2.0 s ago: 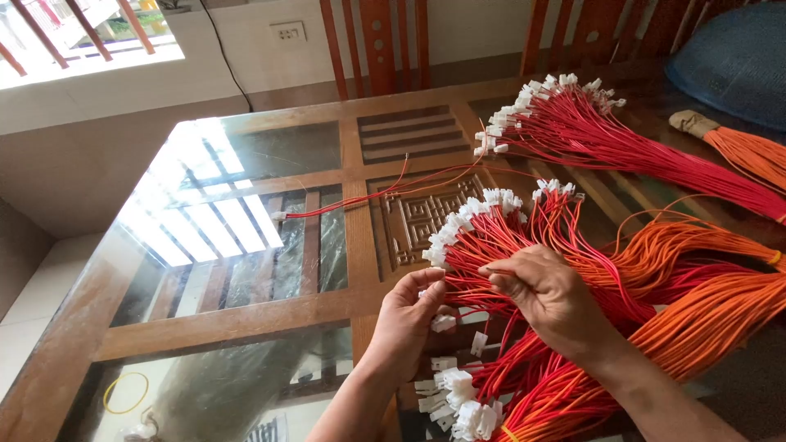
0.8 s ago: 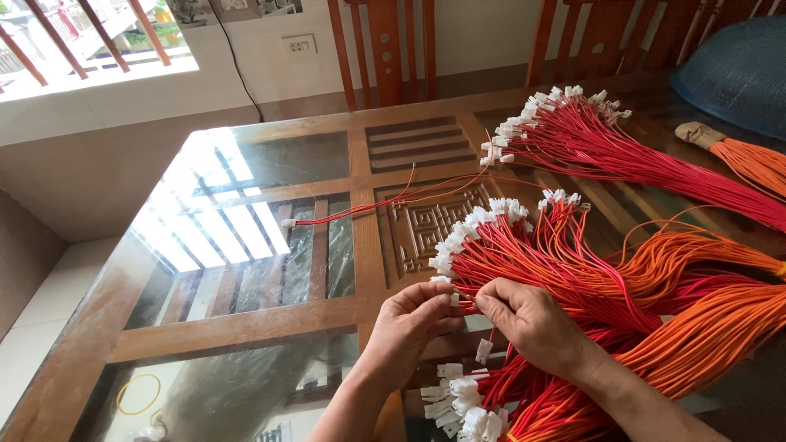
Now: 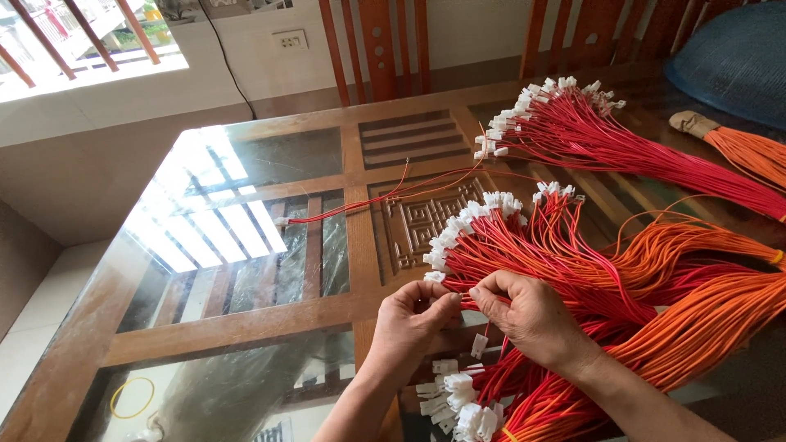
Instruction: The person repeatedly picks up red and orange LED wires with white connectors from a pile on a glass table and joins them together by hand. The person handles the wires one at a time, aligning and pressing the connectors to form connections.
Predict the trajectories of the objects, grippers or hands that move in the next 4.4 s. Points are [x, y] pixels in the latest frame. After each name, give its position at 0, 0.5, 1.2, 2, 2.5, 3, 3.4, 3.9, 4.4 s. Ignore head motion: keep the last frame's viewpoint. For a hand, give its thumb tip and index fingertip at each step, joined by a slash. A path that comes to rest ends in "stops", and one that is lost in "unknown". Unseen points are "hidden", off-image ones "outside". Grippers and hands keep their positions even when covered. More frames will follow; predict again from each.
orange and red wire bundle with metal terminals: [685, 338] [685, 338] [685, 338] [685, 338] [685, 338] [685, 338] [685, 327] [704, 342] [749, 360]
yellow rubber band: [508, 435] [508, 435] [508, 435] [508, 435] [508, 435] [508, 435] outside outside hidden
left hand: [458, 296]/[451, 301] [442, 295]/[448, 288] [446, 296]/[450, 285] [444, 293]/[443, 276] [462, 300]/[461, 301] [452, 308]/[457, 299] [445, 305]/[453, 299] [446, 309]/[455, 300] [448, 311]/[457, 304]
right hand: [473, 294]/[477, 307] [486, 289]/[490, 309] [477, 294]/[484, 312] [484, 326]/[478, 323] [479, 313]/[484, 308] [527, 386]/[523, 389] outside/[503, 422] outside outside

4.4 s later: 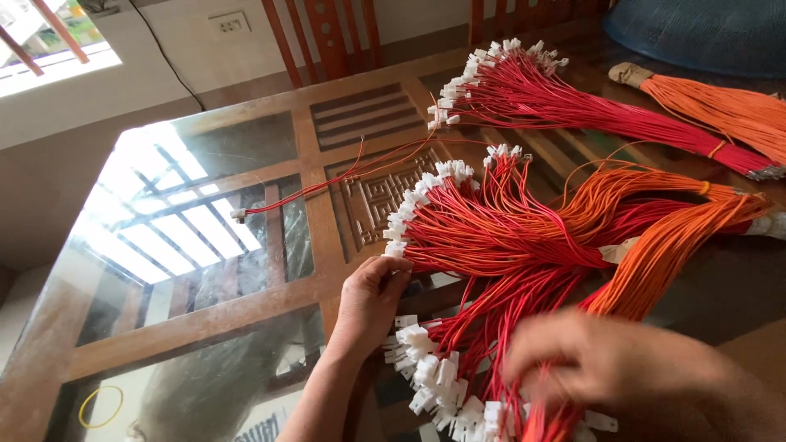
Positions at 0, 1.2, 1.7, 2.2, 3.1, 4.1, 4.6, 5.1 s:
orange and red wire bundle with metal terminals: [645, 276] [628, 278] stops
single red wire with white connector: hidden [478, 304] [462, 304] [421, 272] [422, 262] [416, 263] [423, 265] [416, 265]
right hand: [530, 400]/[511, 389] [498, 308]/[512, 311] [494, 290]/[469, 308] [435, 270]/[435, 279] [433, 262]/[429, 253] [425, 265]/[420, 266] [427, 267]/[427, 265] [424, 266]/[432, 272]

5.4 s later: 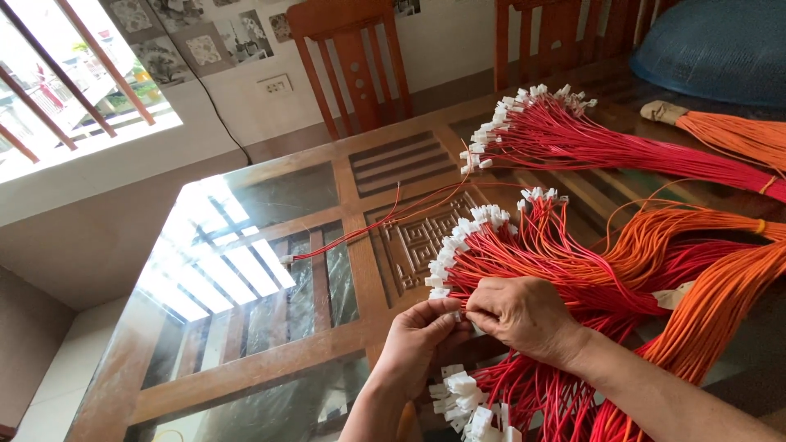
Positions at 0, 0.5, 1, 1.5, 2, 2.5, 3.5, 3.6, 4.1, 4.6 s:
orange and red wire bundle with metal terminals: [694, 329] [694, 329] [694, 329] [694, 329] [694, 329] [699, 333] [698, 316] [700, 313] [692, 313] [692, 305]
yellow rubber band: hidden hidden hidden hidden outside outside [650, 390] [628, 387] [609, 366] [554, 324]
red wire bundle with white connectors: [540, 383] [540, 383] [540, 383] [540, 383] [540, 383] [565, 377] [560, 380] [560, 379] [568, 397] [568, 397]
left hand: [455, 316]/[460, 306] [451, 316]/[457, 300] [457, 322]/[462, 311] [456, 313]/[458, 306] [463, 322]/[466, 314] outside/[514, 358] outside outside outside [493, 385]/[478, 346]
right hand: [469, 311]/[476, 319] [466, 316]/[472, 319] [468, 317]/[478, 320] [477, 309]/[476, 310] outside outside [648, 409]/[635, 379] [627, 404]/[620, 376] [608, 394]/[601, 360] [551, 353]/[539, 320]

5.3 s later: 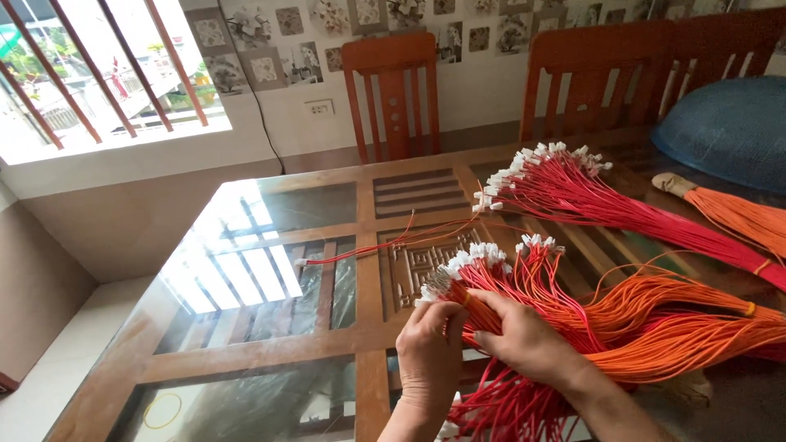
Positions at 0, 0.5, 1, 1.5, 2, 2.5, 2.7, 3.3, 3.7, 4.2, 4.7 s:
orange and red wire bundle with metal terminals: [645, 356] [641, 362] [644, 364] [627, 368] [620, 356] [624, 361] [633, 362] [630, 357] [633, 362] [632, 359] [638, 358]
yellow rubber band: [467, 300] [461, 305] [467, 303] [444, 329] [442, 325] [441, 321] [447, 337] [428, 341] [434, 342] [384, 320] [408, 334]
left hand: [463, 310]/[461, 312] [452, 317]/[449, 321] [470, 329]/[468, 333] [427, 359]/[424, 367] [359, 273]/[389, 260] [436, 333]/[436, 319] [461, 359]/[463, 356] [394, 324]/[404, 330] [444, 401]/[451, 417] [355, 293]/[352, 315] [406, 303]/[425, 312]
right hand: [472, 337]/[462, 291] [467, 339]/[463, 296] [455, 327]/[467, 291] [470, 346]/[456, 300] [469, 340]/[457, 300] [471, 336]/[462, 292] [475, 334]/[468, 287] [478, 334]/[468, 287] [475, 340]/[460, 294] [471, 357]/[456, 315] [462, 368]/[461, 355]

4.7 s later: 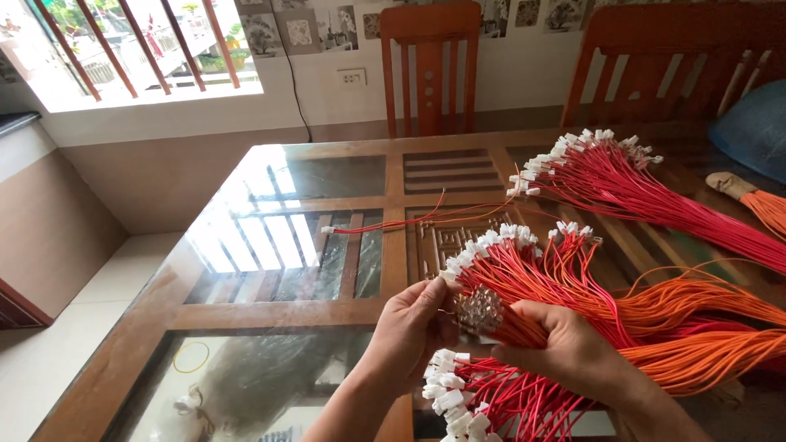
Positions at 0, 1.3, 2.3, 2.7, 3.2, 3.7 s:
orange and red wire bundle with metal terminals: [682, 363] [631, 344] [699, 344] [738, 379] [655, 396] [678, 440]
yellow rubber band: [447, 312] [244, 316] [236, 333] stops
red wire bundle with white connectors: [522, 395] [522, 395] [522, 395] [577, 374] [549, 352] [569, 361]
left hand: [441, 280]/[460, 292] [231, 323]/[230, 317] [457, 385]/[470, 365] outside/[524, 337] [488, 363]/[493, 326] [501, 358]/[526, 327]
right hand: [493, 353]/[491, 340] [576, 315]/[578, 304] [656, 292]/[645, 283] [672, 416]/[685, 408] outside outside

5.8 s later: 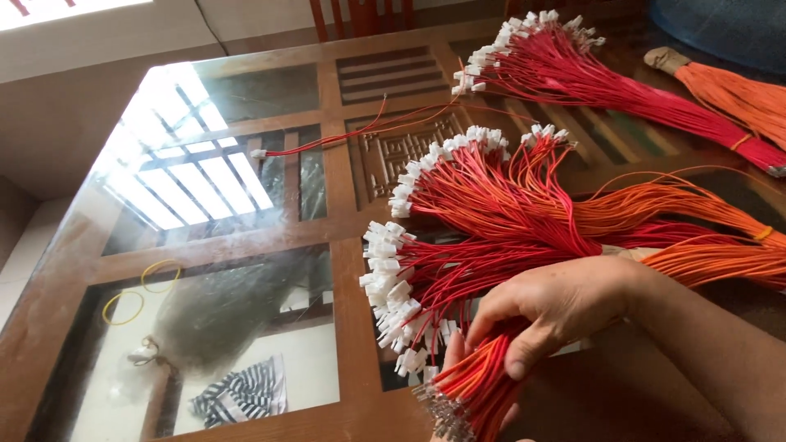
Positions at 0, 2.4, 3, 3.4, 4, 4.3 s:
orange and red wire bundle with metal terminals: [602, 289] [616, 257] stops
small bunch of orange and red wires: hidden [519, 268] [505, 266] [502, 269] [511, 270] [512, 269]
left hand: [516, 406]/[453, 340] [423, 370]/[438, 308] [419, 222]/[419, 231] [421, 218]/[417, 231] [394, 295]/[399, 259] [395, 292]/[410, 255]
right hand: [513, 378]/[468, 358] [455, 222]/[472, 236] [451, 226]/[442, 227] [452, 228]/[444, 231] [464, 221]/[451, 223] [463, 221]/[452, 227]

